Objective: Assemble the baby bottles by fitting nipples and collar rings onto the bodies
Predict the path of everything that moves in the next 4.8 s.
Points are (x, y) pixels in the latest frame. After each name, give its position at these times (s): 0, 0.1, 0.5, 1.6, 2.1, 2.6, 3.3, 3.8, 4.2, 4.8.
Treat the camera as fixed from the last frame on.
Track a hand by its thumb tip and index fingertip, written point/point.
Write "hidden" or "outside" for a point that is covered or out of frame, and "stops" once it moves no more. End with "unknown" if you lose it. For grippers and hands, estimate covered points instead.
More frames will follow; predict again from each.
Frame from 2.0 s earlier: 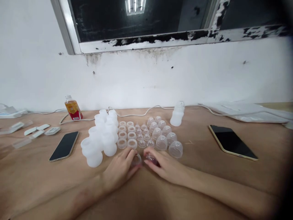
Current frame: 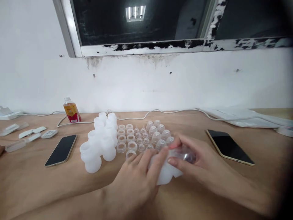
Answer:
frosted white bottle body: (163, 171) (162, 181) (157, 174) (146, 160) (138, 171) (137, 166) (119, 180) (106, 165) (104, 161) (104, 161)
clear dome cap: (185, 156) (192, 166) (207, 135) (164, 156) stops
translucent collar ring: (175, 163) (178, 173) (172, 167) (158, 156) (152, 163) (153, 159) (149, 190) (148, 187) (144, 184) (144, 182)
clear silicone nipple: (185, 157) (191, 167) (183, 164) (166, 155) (157, 160) (157, 156) (149, 188) (149, 183) (144, 181) (145, 178)
left hand: (163, 179)/(171, 149) (156, 186)/(173, 158) unknown
right hand: (170, 160)/(176, 155) (171, 170)/(176, 163) (195, 144)/(202, 140) (156, 166)/(155, 164) (171, 198)/(155, 195) (162, 165)/(150, 156) (153, 206)/(142, 183) (150, 199)/(143, 178) (143, 186)/(143, 178) (148, 176)/(146, 177)

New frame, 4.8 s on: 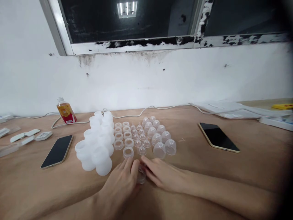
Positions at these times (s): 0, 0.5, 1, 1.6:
translucent collar ring: (141, 175) (126, 168) (122, 161) (117, 153)
clear silicone nipple: (142, 172) (149, 158) (149, 153) hidden
left hand: (137, 181)/(142, 169) (122, 168)/(122, 169) (122, 159)/(124, 159) (126, 158)/(129, 155)
right hand: (145, 170)/(143, 171) (149, 159)/(154, 155) (150, 150)/(154, 149) (143, 148)/(144, 147)

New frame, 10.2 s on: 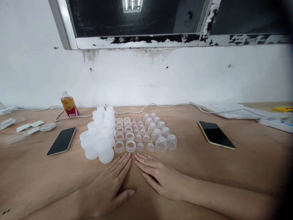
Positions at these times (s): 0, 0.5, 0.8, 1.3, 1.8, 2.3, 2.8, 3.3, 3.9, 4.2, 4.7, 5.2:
translucent collar ring: (131, 146) (131, 146) (131, 146) (133, 146) (134, 153) (135, 145) (136, 147) (138, 150) (139, 150) (143, 153) (141, 155) (141, 156)
clear silicone nipple: (141, 146) (141, 146) (141, 146) (140, 146) (142, 159) (149, 144) (148, 145) (143, 149) (141, 148) (144, 153) (141, 154) (141, 154)
left hand: (132, 193)/(135, 158) (133, 193)/(135, 159) (132, 192)/(135, 160) (133, 155)/(134, 144) (133, 156)/(137, 146) (136, 149)/(131, 143) (139, 152)/(132, 145) (141, 156)/(135, 148) (141, 157)/(136, 149) (141, 160)/(141, 151) (139, 155)/(138, 152) (138, 153)/(138, 155)
right hand: (146, 176)/(133, 162) (145, 175)/(134, 162) (145, 174)/(135, 163) (142, 145)/(141, 145) (143, 164)/(139, 159) (148, 145)/(144, 139) (147, 147)/(146, 142) (144, 152)/(141, 147) (145, 151)/(139, 145) (144, 152)/(139, 141) (144, 153)/(138, 150) (143, 152)/(138, 151)

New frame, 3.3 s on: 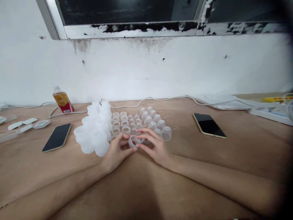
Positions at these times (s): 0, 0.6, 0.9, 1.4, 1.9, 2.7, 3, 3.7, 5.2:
translucent collar ring: (134, 142) (134, 142) (139, 145) (136, 147) (136, 147) (136, 148) (135, 147) (136, 148) (137, 146)
clear silicone nipple: (138, 141) (136, 140) (139, 144) (136, 146) (137, 146) (136, 149) (135, 149) (136, 149) (137, 145)
left hand: (137, 148)/(131, 140) (137, 148)/(131, 141) (137, 151)/(137, 142) (135, 146)/(135, 144) (134, 145)/(134, 147) (133, 151)/(134, 149) (132, 150)/(133, 148) (135, 152)/(135, 148) (134, 145)/(136, 141)
right hand: (140, 144)/(137, 139) (141, 143)/(135, 137) (140, 144)/(135, 133) (139, 145)/(134, 142) (139, 144)/(134, 143) (139, 152)/(132, 144) (139, 151)/(133, 144) (139, 151)/(135, 144) (139, 142)/(136, 143)

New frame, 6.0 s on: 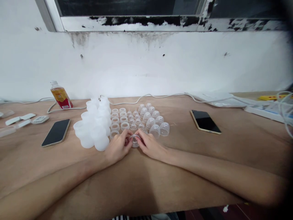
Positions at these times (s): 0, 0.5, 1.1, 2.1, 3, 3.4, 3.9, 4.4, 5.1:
translucent collar ring: (135, 141) (135, 140) (136, 137) (137, 130) (144, 120) (141, 127) (143, 129) (142, 125) (142, 125)
clear silicone nipple: (135, 140) (135, 139) (136, 138) (137, 133) (146, 117) (145, 125) (148, 127) (147, 124) (148, 123)
frosted white bottle body: (100, 138) (100, 138) (100, 138) (113, 143) (129, 134) (130, 138) (128, 138) (129, 132) (129, 131)
left hand: (132, 140)/(134, 137) (133, 141)/(135, 136) (132, 138)/(134, 133) (112, 138)/(117, 127) (134, 138)/(133, 129) (135, 145)/(132, 127) (134, 137)/(136, 130) (133, 137)/(133, 123) (133, 137)/(131, 122)
right hand: (137, 138)/(135, 139) (137, 139)/(135, 138) (136, 138)/(130, 133) (137, 132)/(133, 124) (145, 123)/(147, 115) (144, 136)/(135, 124) (150, 136)/(141, 124) (145, 130)/(138, 121) (144, 121)/(138, 112)

